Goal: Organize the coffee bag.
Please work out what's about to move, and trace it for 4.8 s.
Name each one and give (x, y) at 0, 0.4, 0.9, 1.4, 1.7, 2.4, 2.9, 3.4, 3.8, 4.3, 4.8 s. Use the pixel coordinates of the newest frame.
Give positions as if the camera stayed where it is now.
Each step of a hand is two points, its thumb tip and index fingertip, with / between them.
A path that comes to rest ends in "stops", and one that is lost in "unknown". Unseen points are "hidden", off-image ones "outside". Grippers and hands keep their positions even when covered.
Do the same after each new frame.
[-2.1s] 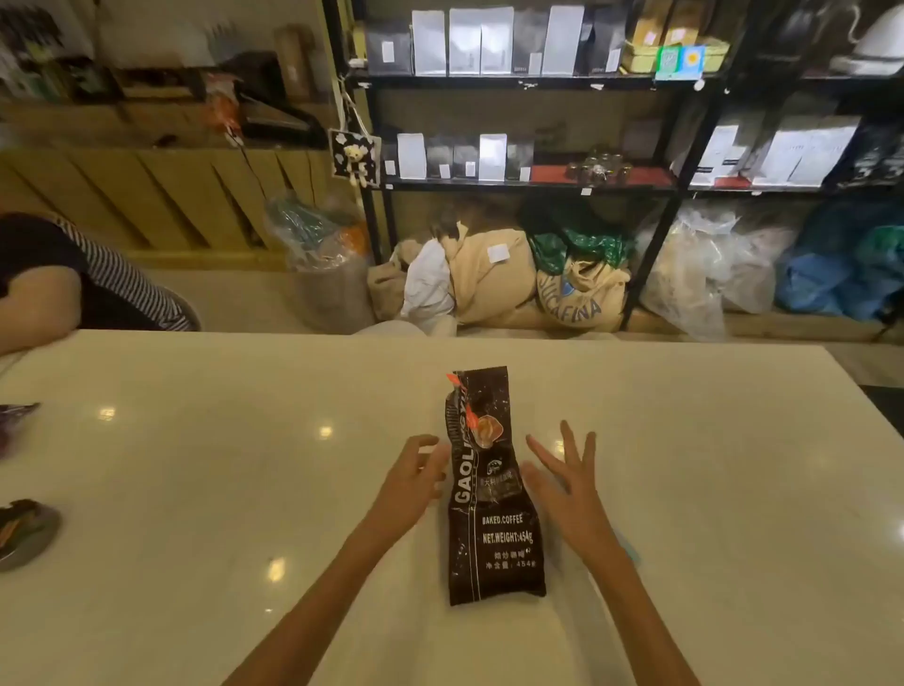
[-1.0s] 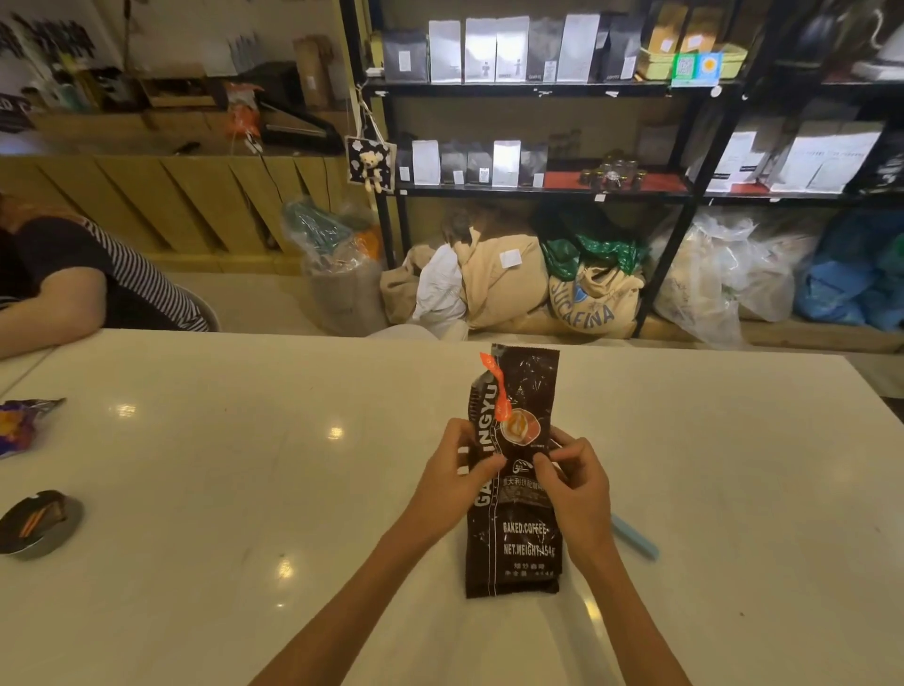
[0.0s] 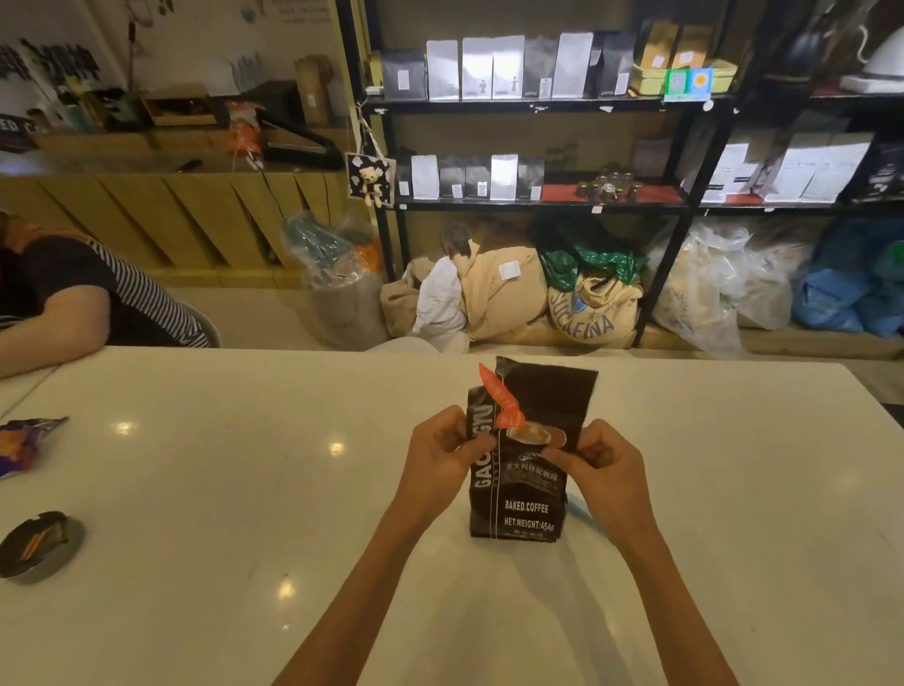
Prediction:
dark brown coffee bag: (525, 453) (524, 468) (478, 436) (526, 429) (519, 401) (522, 432) (527, 451) (538, 444) (556, 475) (557, 443) (527, 423)
left hand: (482, 440)/(471, 435) (480, 455)/(468, 461) (432, 406)/(446, 415) (501, 416)/(494, 411) (494, 418)/(486, 437) (498, 417)/(490, 392) (531, 445)/(535, 437) (510, 413)/(517, 453) (543, 421)/(537, 461) (535, 407)/(534, 443) (499, 398)/(516, 421)
right hand: (548, 453)/(567, 457) (551, 467)/(564, 471) (517, 497)/(508, 464) (542, 475)/(513, 478) (552, 439)/(562, 404) (549, 440)/(542, 442) (579, 381)/(553, 380) (552, 336)/(595, 305) (526, 333)/(541, 369) (606, 263)/(581, 306) (587, 361)/(538, 376)

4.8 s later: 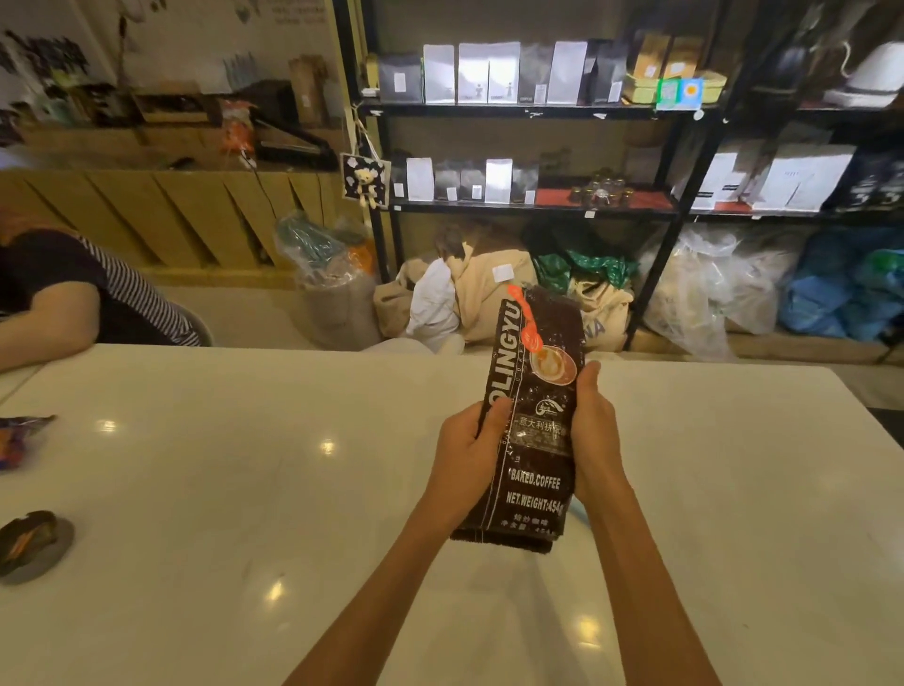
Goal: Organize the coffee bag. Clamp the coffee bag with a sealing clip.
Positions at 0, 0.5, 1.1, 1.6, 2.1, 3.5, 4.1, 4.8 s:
dark brown coffee bag: (528, 421) (516, 438) (511, 444) (495, 456) (498, 512) (495, 511) (492, 508) (485, 510)
light blue sealing clip: (579, 509) (579, 509) (579, 509) (579, 509) (579, 509) (579, 509) (594, 524) (503, 496)
left hand: (501, 396)/(517, 419) (474, 446)/(461, 411) (466, 434)/(467, 445) (467, 435)/(452, 407) (475, 461)/(479, 443) (457, 458)/(466, 474) (464, 473)/(487, 478) (459, 459)/(470, 473)
right hand: (587, 361)/(539, 375) (528, 455)/(570, 413) (548, 445)/(547, 449) (525, 464)/(545, 429) (536, 458)/(533, 445) (541, 466)/(526, 476) (583, 491)/(576, 471) (534, 483)/(530, 460)

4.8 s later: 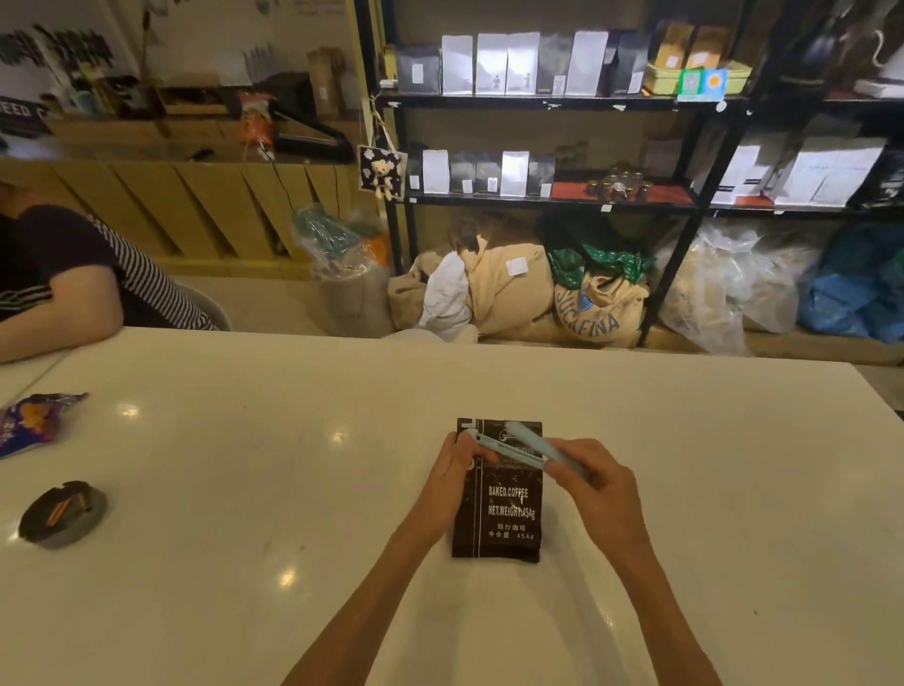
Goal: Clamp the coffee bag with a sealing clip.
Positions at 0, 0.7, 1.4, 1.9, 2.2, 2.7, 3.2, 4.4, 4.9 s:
light blue sealing clip: (528, 448) (527, 473) (636, 459) (617, 451) (588, 450) (526, 433) (516, 435) (506, 435) (496, 439)
left hand: (475, 441)/(485, 455) (507, 469)/(506, 464) (498, 464)/(502, 459) (490, 460)/(492, 457) (494, 461)/(494, 456) (503, 458)/(468, 398) (499, 459)/(467, 405) (481, 430)/(477, 423) (467, 438)/(465, 427)
right hand: (548, 465)/(545, 442) (546, 484)/(536, 466) (654, 480)/(657, 472) (635, 464)/(634, 459) (602, 457)/(598, 452) (537, 437)/(560, 421) (526, 437)/(546, 420) (520, 436)/(526, 422) (509, 438)/(514, 423)

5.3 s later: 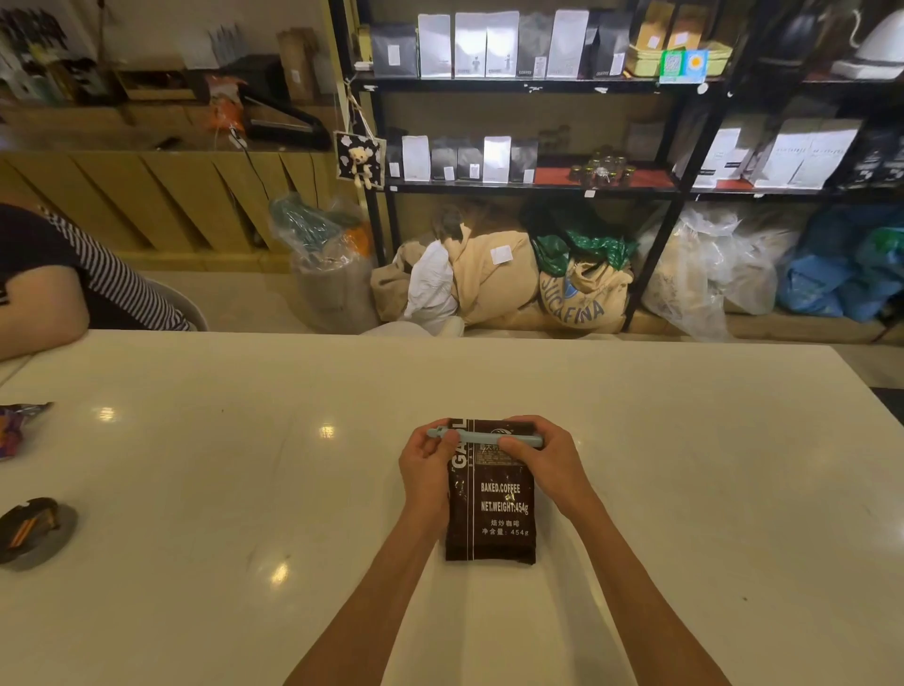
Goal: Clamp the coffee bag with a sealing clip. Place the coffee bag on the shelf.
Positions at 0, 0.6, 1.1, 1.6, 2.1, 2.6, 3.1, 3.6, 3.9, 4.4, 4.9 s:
dark brown coffee bag: (492, 491) (495, 487) (531, 455) (544, 460) (523, 468) (822, 669) outside hidden outside outside outside
light blue sealing clip: (484, 437) (486, 433) (533, 394) (534, 396) (531, 412) (886, 608) outside hidden outside outside outside
left hand: (456, 436)/(452, 429) (479, 443)/(475, 434) (513, 442)/(505, 435) (494, 438)/(510, 449) (509, 439)/(511, 427) (799, 601)/(809, 617) outside outside outside outside outside
right hand: (499, 438)/(505, 422) (505, 429)/(514, 413) (580, 394)/(549, 406) (588, 420)/(559, 442) (531, 449)/(540, 436) outside/(841, 657) unknown

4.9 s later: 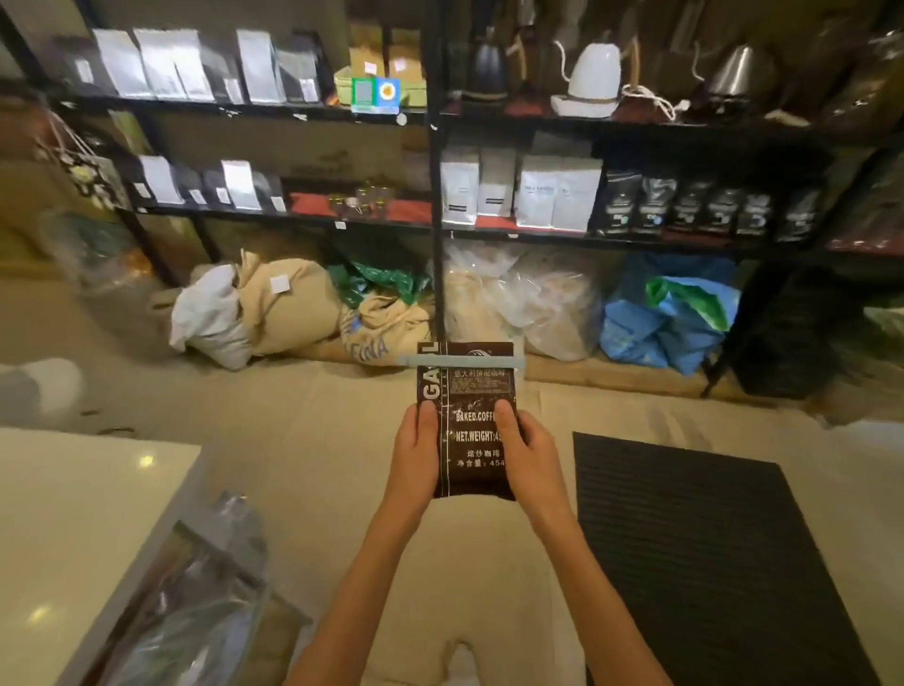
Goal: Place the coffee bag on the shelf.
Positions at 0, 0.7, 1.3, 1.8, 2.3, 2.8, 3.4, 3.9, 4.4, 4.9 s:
dark brown coffee bag: (468, 420) (300, 248) (250, 210) (245, 173) (277, 163) (289, 166) (291, 183) (294, 186) (292, 186) (300, 188)
light blue sealing clip: (460, 361) (282, 216) (235, 186) (240, 153) (269, 147) (288, 158) (291, 176) (293, 178) stops
left hand: (429, 402)/(451, 404) (272, 243)/(285, 245) (226, 203)/(238, 206) (231, 167)/(241, 165) (271, 167)/(275, 164) (269, 168)/(275, 154) (271, 171)/(279, 170) (272, 173)/(279, 171) (273, 172)/(281, 172) (288, 175)/(294, 171)
right hand: (499, 403)/(487, 416) (314, 234)/(305, 242) (259, 197)/(255, 210) (254, 143)/(257, 146) (270, 146)/(274, 149) (286, 159)/(294, 158) (290, 176)/(297, 174) (293, 178)/(299, 175) (291, 177)/(300, 170) (313, 201)/(315, 204)

